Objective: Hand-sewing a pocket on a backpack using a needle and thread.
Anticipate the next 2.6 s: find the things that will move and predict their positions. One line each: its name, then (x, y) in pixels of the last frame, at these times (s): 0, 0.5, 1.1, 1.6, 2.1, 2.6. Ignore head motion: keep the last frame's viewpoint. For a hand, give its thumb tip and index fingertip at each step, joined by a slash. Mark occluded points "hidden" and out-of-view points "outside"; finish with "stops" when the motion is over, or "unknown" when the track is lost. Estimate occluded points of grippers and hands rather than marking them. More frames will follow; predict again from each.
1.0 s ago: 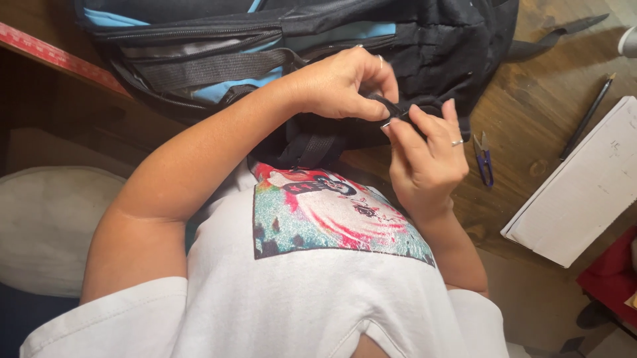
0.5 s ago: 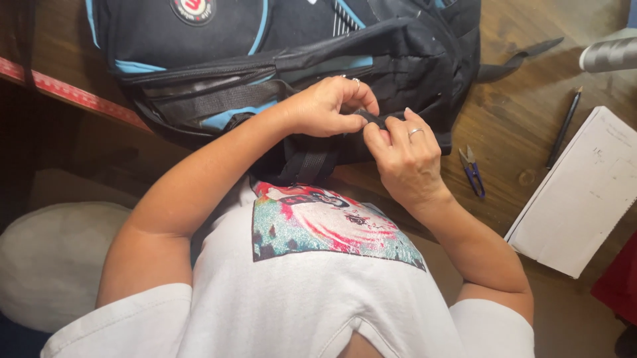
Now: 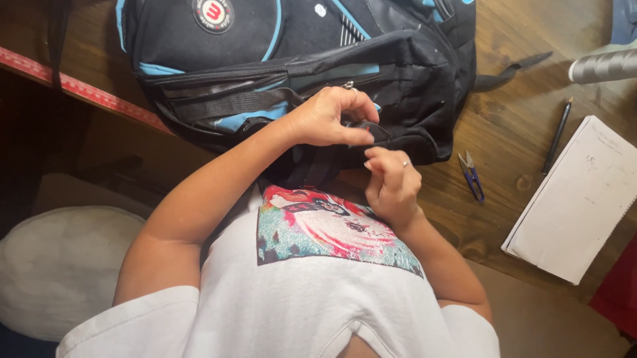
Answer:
sewing needle with thread: hidden hidden (394, 147) (404, 137) (411, 138) (391, 150)
left hand: (369, 138)/(376, 121) (372, 133)/(373, 128) (373, 144)/(378, 138) (368, 170)/(369, 144) (370, 159)/(373, 139) (212, 186)/(204, 211)
right hand: (372, 163)/(368, 163) (417, 151)/(412, 159) (426, 146)/(425, 145) (442, 133)/(442, 134) (447, 133)/(452, 131) (393, 149)/(393, 149)

